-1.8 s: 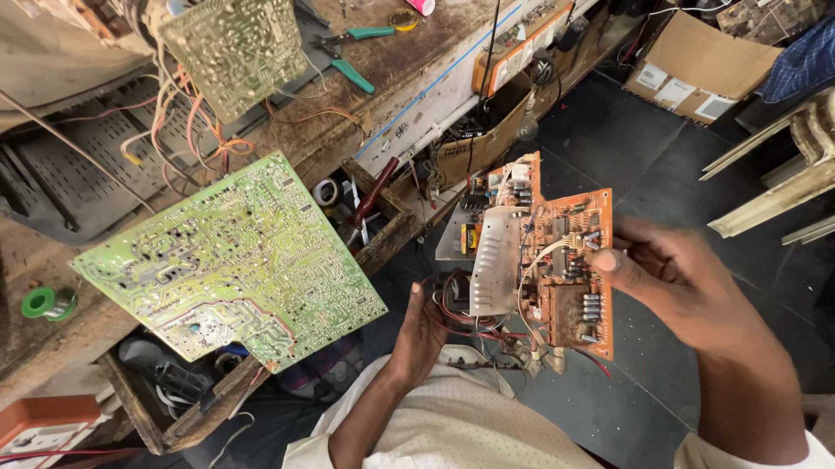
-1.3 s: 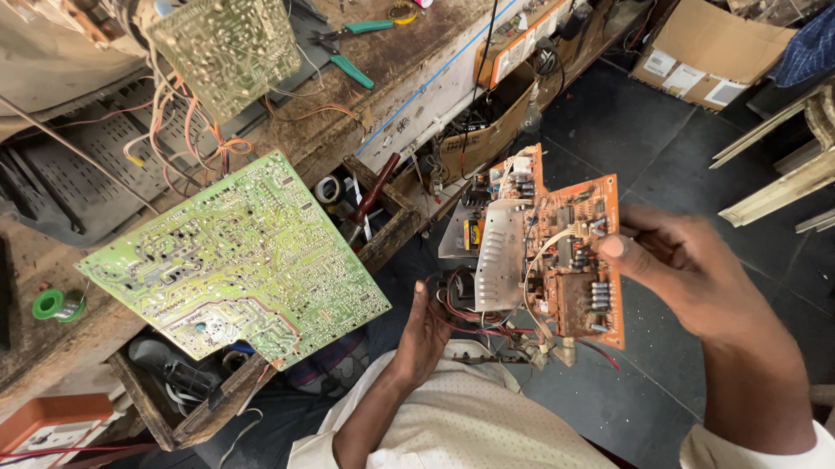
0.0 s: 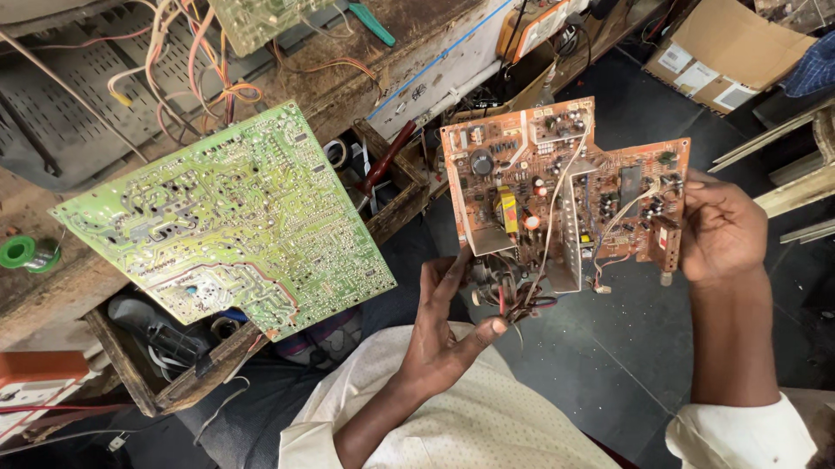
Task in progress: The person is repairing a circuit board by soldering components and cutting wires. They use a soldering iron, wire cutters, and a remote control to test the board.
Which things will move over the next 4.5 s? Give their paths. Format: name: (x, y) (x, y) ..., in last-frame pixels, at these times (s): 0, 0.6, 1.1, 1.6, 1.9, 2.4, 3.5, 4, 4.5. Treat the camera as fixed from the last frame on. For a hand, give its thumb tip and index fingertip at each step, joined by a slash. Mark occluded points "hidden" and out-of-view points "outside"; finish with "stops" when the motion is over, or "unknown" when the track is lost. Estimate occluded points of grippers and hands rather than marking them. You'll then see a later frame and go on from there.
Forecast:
orange circuit board with heat sinks and dark green underside: (561, 202) (562, 200) (557, 207) (555, 210) (559, 201) (541, 184) (541, 184) (537, 192) (532, 196)
left hand: (509, 325)/(467, 245) (493, 313)/(478, 248) (487, 321)/(467, 252) (482, 305)/(470, 257) (496, 306)/(466, 257) (501, 308)/(462, 258) (509, 319)/(465, 270) (505, 313)/(463, 269) (500, 305)/(461, 258)
right hand: (702, 188)/(683, 184) (684, 191)/(660, 181) (634, 229)/(647, 169) (640, 252)/(646, 179) (609, 239)/(666, 161) (584, 226)/(715, 118) (605, 210)/(667, 101) (588, 218)/(682, 110) (596, 190)/(657, 135)

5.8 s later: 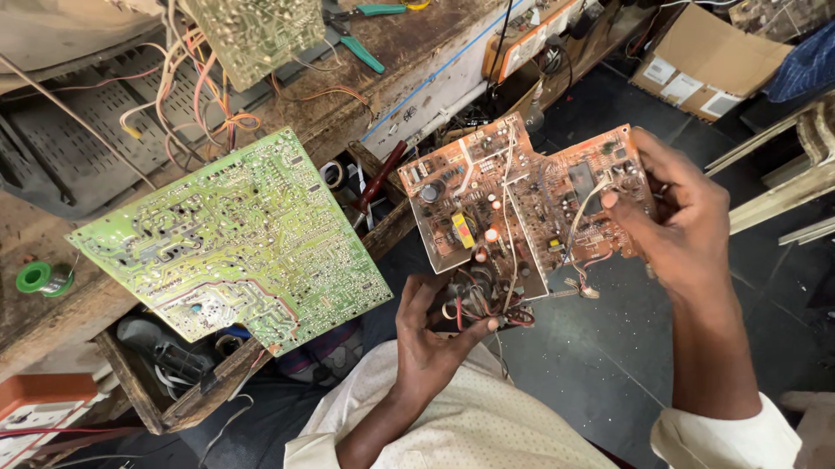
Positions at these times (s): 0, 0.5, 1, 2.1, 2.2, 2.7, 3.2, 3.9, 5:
orange circuit board with heat sinks and dark green underside: (519, 211) (516, 213) (495, 235) (489, 222) (487, 223) (489, 224) (529, 209) (519, 235) (497, 270)
left hand: (494, 321)/(457, 273) (483, 315)/(456, 271) (465, 303)/(437, 259) (464, 304)/(426, 255) (463, 303)/(425, 255) (464, 304)/(429, 255) (476, 298)/(445, 253) (515, 261)/(517, 249) (483, 297)/(494, 299)
right hand: (603, 197)/(630, 134) (585, 217)/(628, 140) (584, 238)/(623, 202) (624, 214)/(628, 207) (626, 214)/(624, 210) (628, 211)/(624, 203) (634, 170)/(610, 146) (554, 220)/(552, 183) outside

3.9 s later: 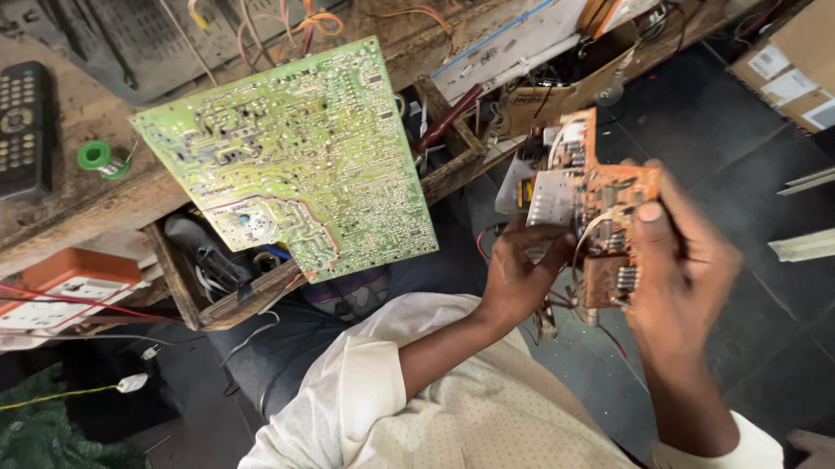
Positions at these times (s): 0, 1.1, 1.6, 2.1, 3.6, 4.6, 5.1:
orange circuit board with heat sinks and dark green underside: (587, 215) (535, 249) (541, 246) (536, 243) (538, 242) (543, 238) (541, 227)
left hand: (567, 243)/(571, 231) (513, 273)/(523, 278) (516, 266)/(508, 263) (512, 267)/(503, 259) (520, 261)/(513, 259) (521, 257)/(517, 254) (508, 250)/(519, 245)
right hand: (648, 205)/(653, 165) outside outside outside outside outside unknown

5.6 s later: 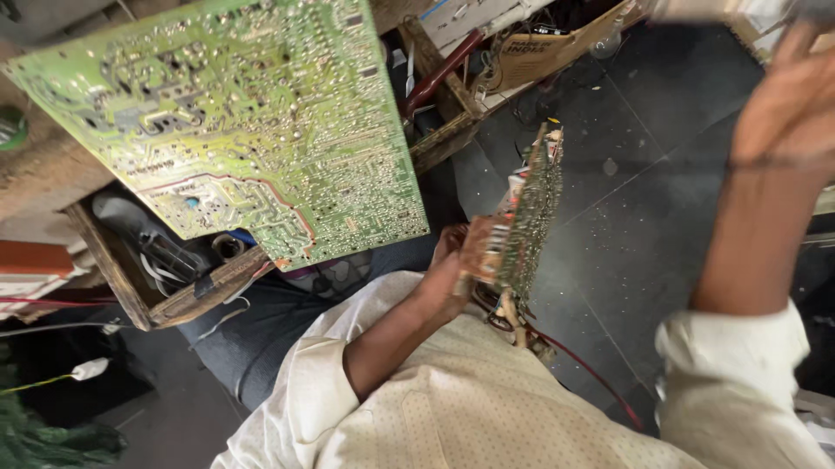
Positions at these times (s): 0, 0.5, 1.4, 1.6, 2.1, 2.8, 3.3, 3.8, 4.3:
orange circuit board with heat sinks and dark green underside: (519, 228) (491, 226) (478, 224) (477, 220) (479, 218) (482, 217) (483, 213) stops
black-handled soldering iron: (763, 10) (623, 247) (615, 249) (617, 248) (601, 239) (599, 231) (616, 238) (604, 223) (604, 227)
left hand: (491, 248)/(500, 235) (448, 243)/(458, 224) (433, 250)/(450, 230) (438, 249)/(448, 228) (442, 232)/(439, 210) (446, 236)/(455, 219) (443, 224)/(456, 209) (446, 219)/(457, 207) (449, 223)/(464, 211)
right hand: outside (690, 239)/(668, 243) (672, 241)/(658, 237) (665, 250)/(665, 240) (648, 237)/(643, 228) (646, 227)/(639, 223) (658, 243)/(663, 231) (648, 221)/(644, 216) (645, 231)/(646, 221)

